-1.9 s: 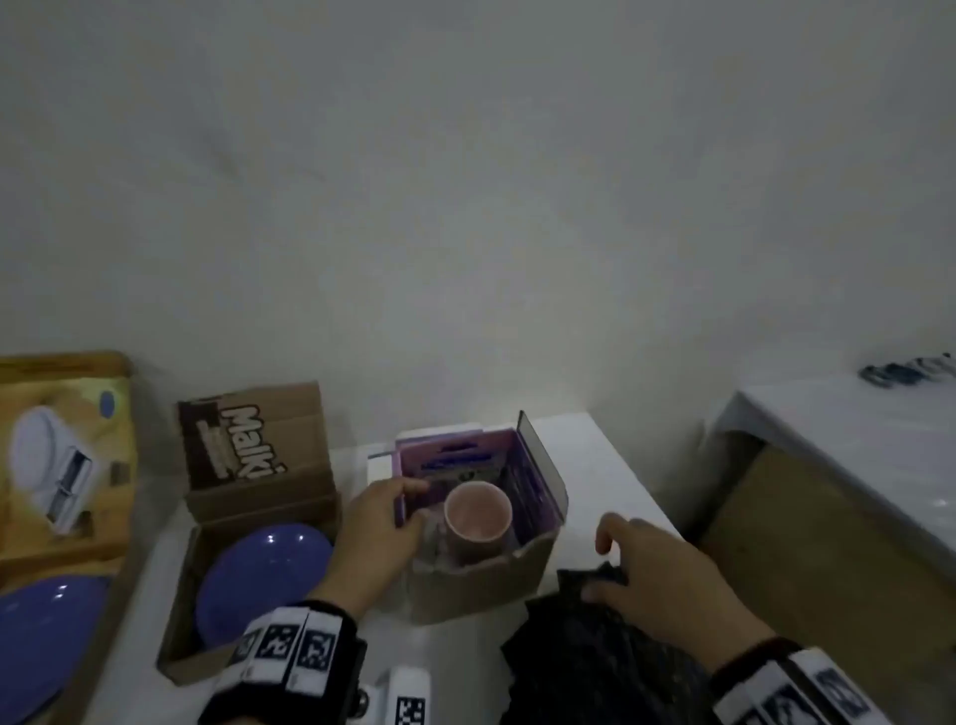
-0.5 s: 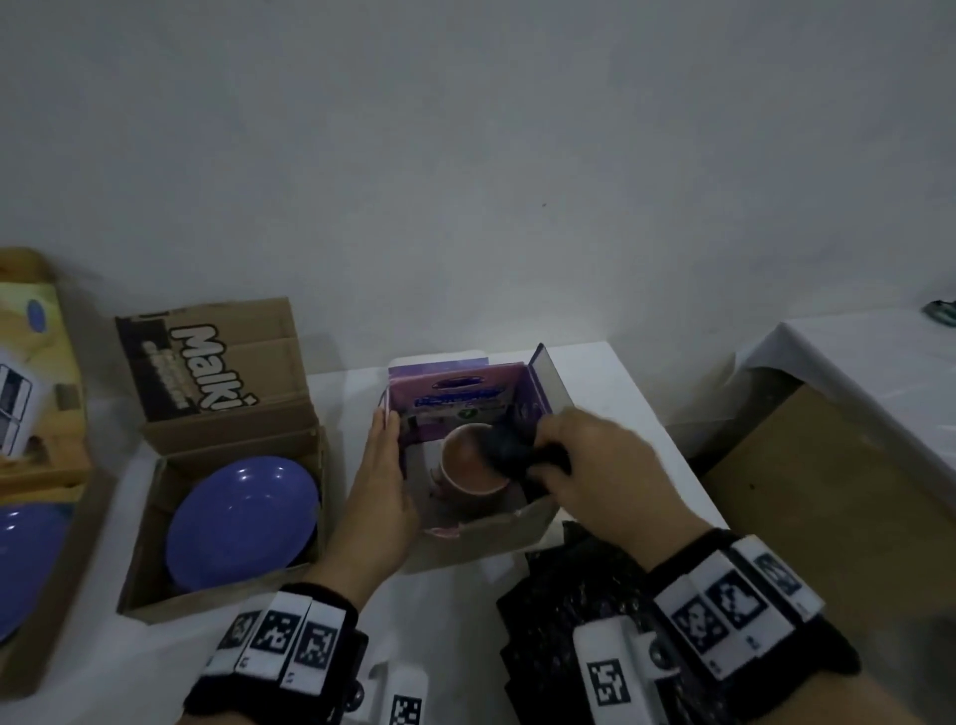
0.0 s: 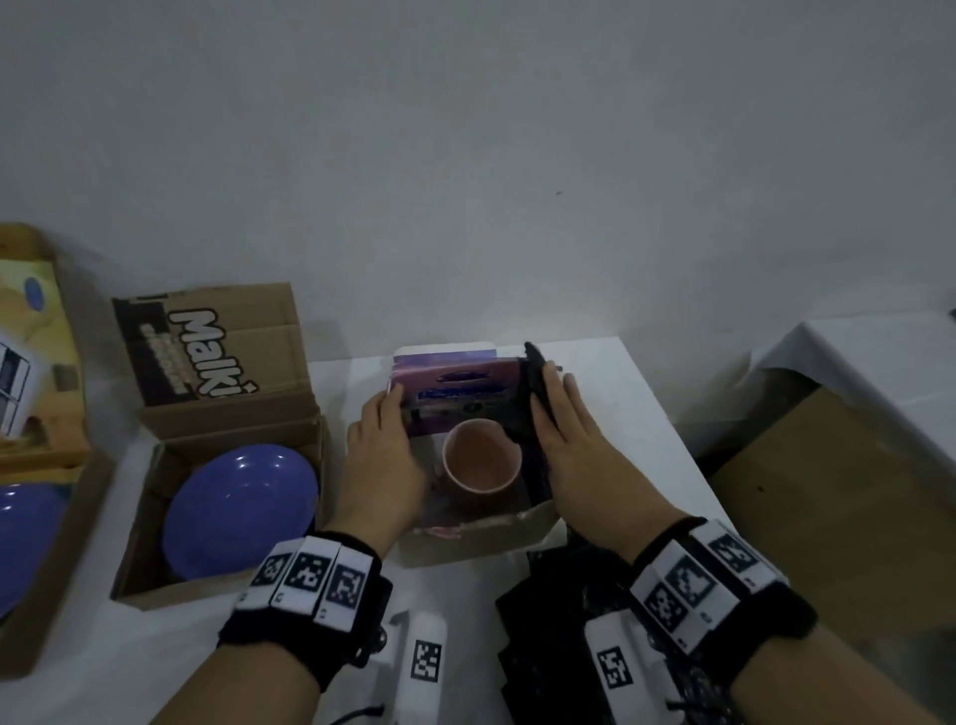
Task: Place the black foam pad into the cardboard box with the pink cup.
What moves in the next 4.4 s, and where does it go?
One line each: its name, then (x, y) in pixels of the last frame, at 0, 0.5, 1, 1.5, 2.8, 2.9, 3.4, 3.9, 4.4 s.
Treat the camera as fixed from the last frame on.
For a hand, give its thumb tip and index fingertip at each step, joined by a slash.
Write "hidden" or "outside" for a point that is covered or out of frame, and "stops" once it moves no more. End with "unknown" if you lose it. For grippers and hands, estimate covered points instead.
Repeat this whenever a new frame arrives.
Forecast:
black foam pad: (529, 411) (496, 505) (470, 500) (517, 504) (517, 504) (517, 504) hidden hidden hidden
black foam pad: hidden hidden hidden hidden (585, 592) (584, 559) (520, 462) (425, 502) (419, 507)
left hand: (403, 450)/(400, 380) (411, 454)/(416, 389) (457, 449)/(473, 412) (416, 447)/(436, 393) (400, 465)/(436, 432) (400, 464)/(438, 433) (402, 464)/(438, 428) (388, 435)/(402, 391) (387, 434)/(398, 390)
right hand: (553, 456)/(526, 389) (527, 517)/(524, 523) (469, 504)/(477, 486) (501, 441)/(513, 431) (600, 615)/(602, 600) (631, 573)/(627, 566) (570, 520)/(514, 468) (440, 507)/(421, 489) (423, 526)/(420, 534)

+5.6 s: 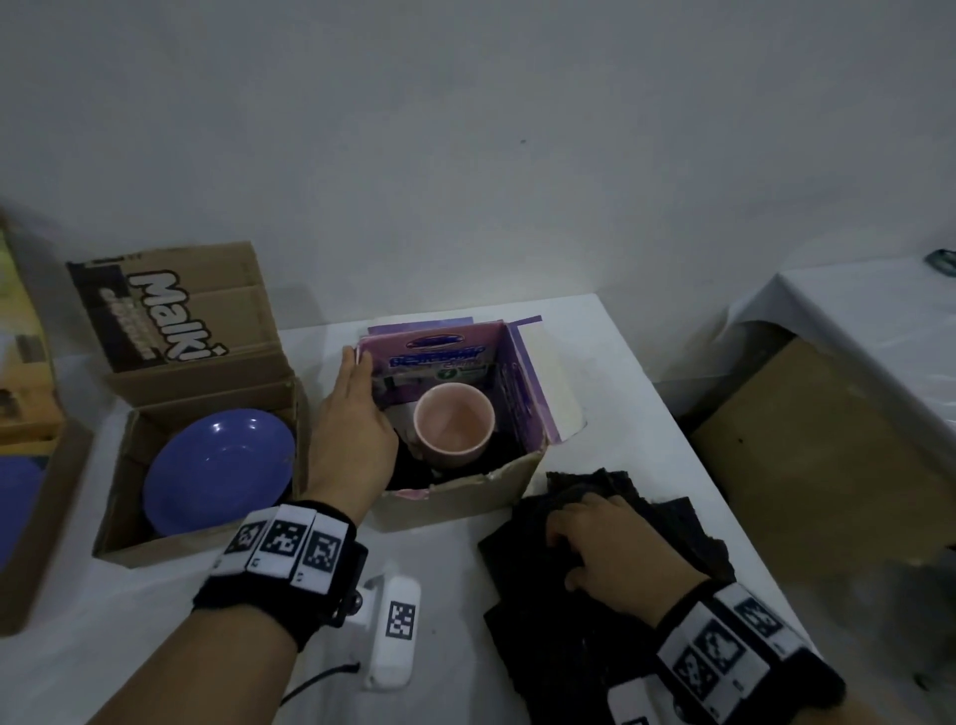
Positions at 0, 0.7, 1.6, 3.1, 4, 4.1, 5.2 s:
black foam pad: (560, 538) (534, 407) (491, 341) (506, 464) (505, 437) (505, 437) hidden
black foam pad: hidden hidden hidden hidden (548, 558) (553, 554) (506, 438)
left hand: (368, 409)/(365, 349) (366, 412)/(365, 346) (370, 393)/(375, 347) (369, 401)/(376, 361) (375, 419)/(363, 338) (375, 416)/(364, 338) (380, 385)/(369, 336)
right hand: (559, 568)/(542, 526) (520, 394)/(566, 307) (512, 364)/(493, 337) (421, 453)/(454, 396) (586, 585)/(538, 537) (569, 561)/(549, 540) (510, 425)/(487, 406)

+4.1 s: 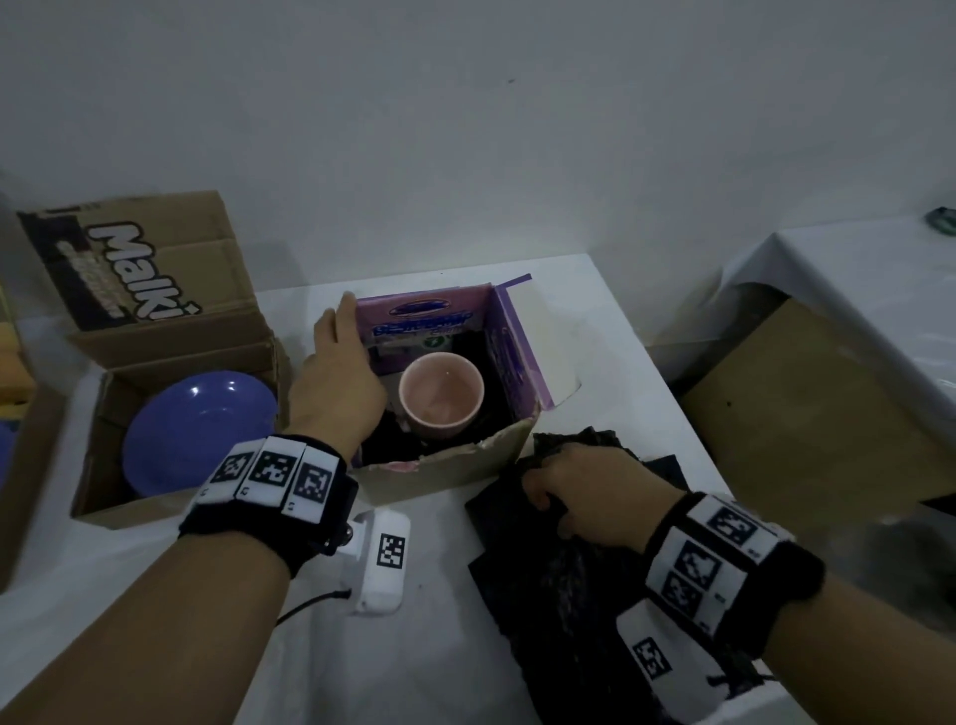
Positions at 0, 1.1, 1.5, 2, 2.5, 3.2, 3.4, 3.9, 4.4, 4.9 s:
black foam pad: (541, 508) (491, 390) (378, 410) (378, 437) (386, 439) stops
black foam pad: hidden hidden hidden hidden hidden (533, 559) (518, 458) (397, 272) (373, 340) (374, 352)
left hand: (359, 375)/(345, 294) (363, 342)/(351, 291) (333, 324)/(347, 295) (337, 325)/(347, 292) (344, 338)/(350, 291) (346, 348)/(348, 294) (347, 331)/(350, 297) (335, 313)/(351, 296) (340, 329)/(348, 296) (342, 329)/(350, 297)
right hand: (556, 515)/(536, 496) (496, 379)/(473, 360) (391, 374)/(365, 372) (376, 432)/(366, 418) (523, 339)/(505, 310) (554, 505)/(532, 489) (573, 390)/(511, 389) (402, 392)/(391, 358) (369, 391)/(371, 404) (378, 359)/(401, 377)

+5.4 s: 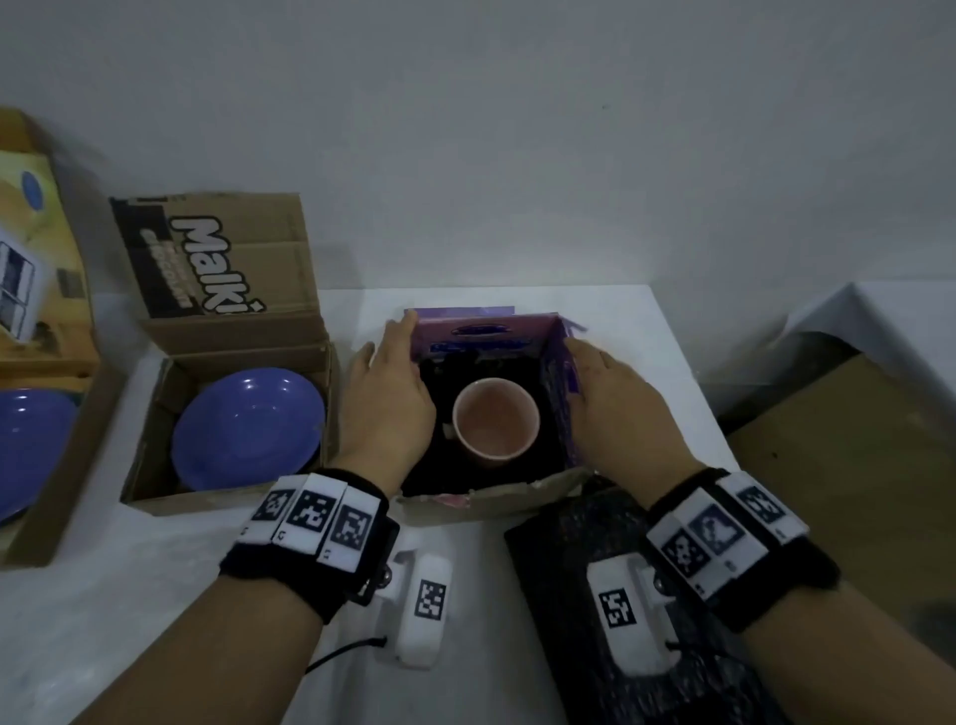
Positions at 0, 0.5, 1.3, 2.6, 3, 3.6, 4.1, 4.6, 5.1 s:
black foam pad: (597, 583) (619, 606) (668, 547) (486, 337) (477, 347) (464, 365) (486, 360) stops
black foam pad: hidden hidden hidden (616, 578) (616, 578) (616, 578) (616, 578) (616, 578) (639, 640)
left hand: (413, 366)/(408, 307) (451, 388)/(406, 308) (449, 386)/(403, 307) (418, 358)/(408, 308) (417, 362)/(411, 306) (415, 366)/(410, 308) (416, 365)/(407, 306) (414, 367)/(404, 308) (422, 370)/(403, 310)
right hand: (567, 393)/(559, 340) (568, 625)/(588, 488) (656, 465)/(690, 472) (439, 351)/(469, 365) (428, 366)/(447, 385) (461, 379)/(483, 384) (474, 462)/(471, 385) (559, 384)/(552, 329) (622, 592)/(589, 503)

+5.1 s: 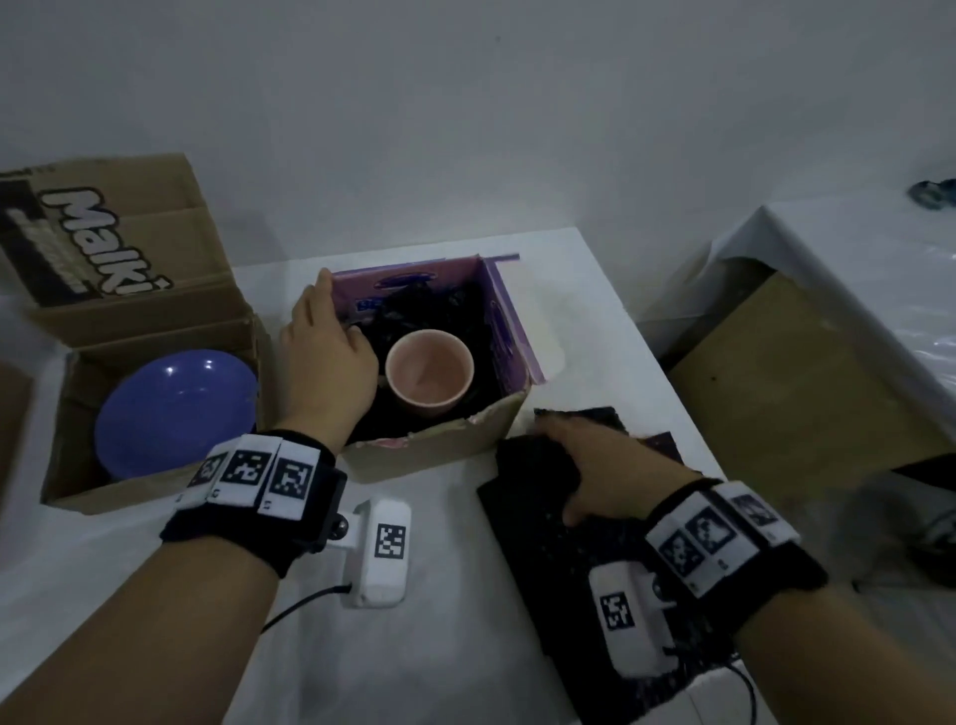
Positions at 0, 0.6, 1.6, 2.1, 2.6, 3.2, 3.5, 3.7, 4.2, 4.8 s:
black foam pad: (568, 531) (590, 538) (452, 520) (433, 468) (504, 381) (504, 376) (458, 428) (485, 431) (487, 469) (460, 403)
left hand: (349, 327)/(320, 268) (349, 328)/(320, 268) (345, 320)/(318, 267) (340, 301)/(319, 266) (333, 300)/(321, 268) (337, 304)/(321, 267) (349, 318)/(328, 267) (349, 324)/(327, 271) (362, 327)/(329, 270) (363, 327)/(332, 269)
right hand: (568, 508)/(532, 434) (592, 416)/(556, 395) (471, 428)/(461, 393) (491, 380)/(460, 315) (362, 422)/(361, 432) (383, 444)/(368, 428) (405, 376)/(389, 362) (488, 310)/(489, 320) (544, 436)/(552, 392) (480, 427)/(476, 423)

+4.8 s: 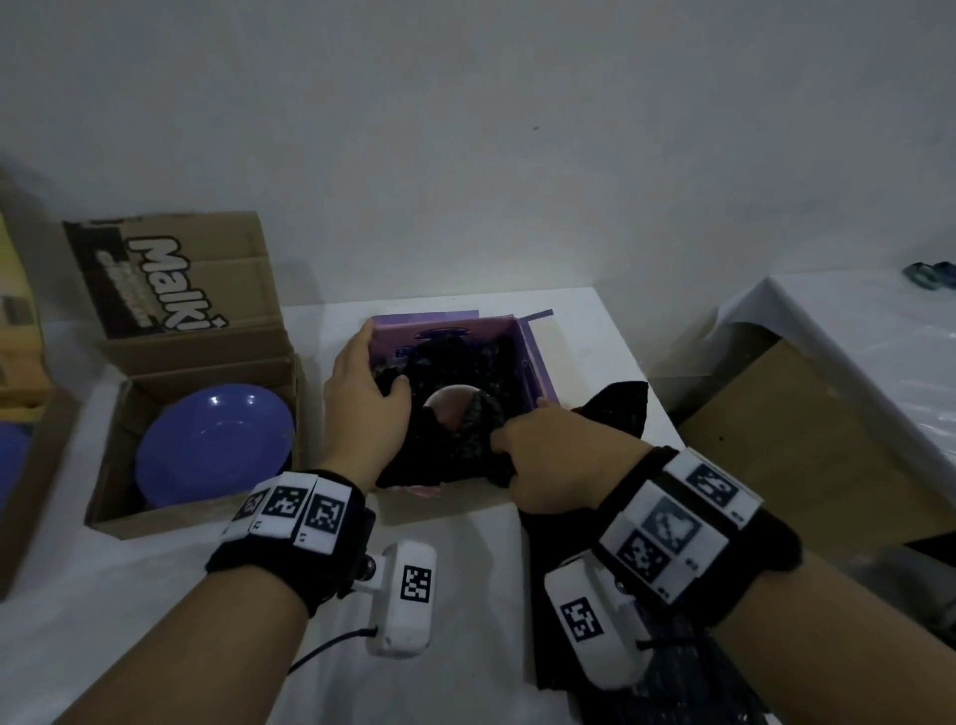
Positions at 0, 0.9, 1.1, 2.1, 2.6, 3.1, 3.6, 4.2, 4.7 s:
black foam pad: (515, 456) (488, 438) (464, 451) (516, 425) (445, 462) (477, 461) (465, 470) (435, 468) (465, 467)
left hand: (402, 373)/(377, 318) (394, 379)/(394, 322) (392, 379)/(387, 321) (387, 377)/(379, 320) (388, 378)/(378, 319) (383, 371)/(379, 318) (386, 354)/(383, 315) stops
right hand: (509, 476)/(504, 472) (516, 386)/(502, 374) (489, 400)/(500, 373) (464, 491)/(453, 490) (473, 451)/(469, 446) (459, 388)/(491, 364) (424, 462)/(422, 388) (416, 432)/(419, 448) (468, 447)/(482, 384)

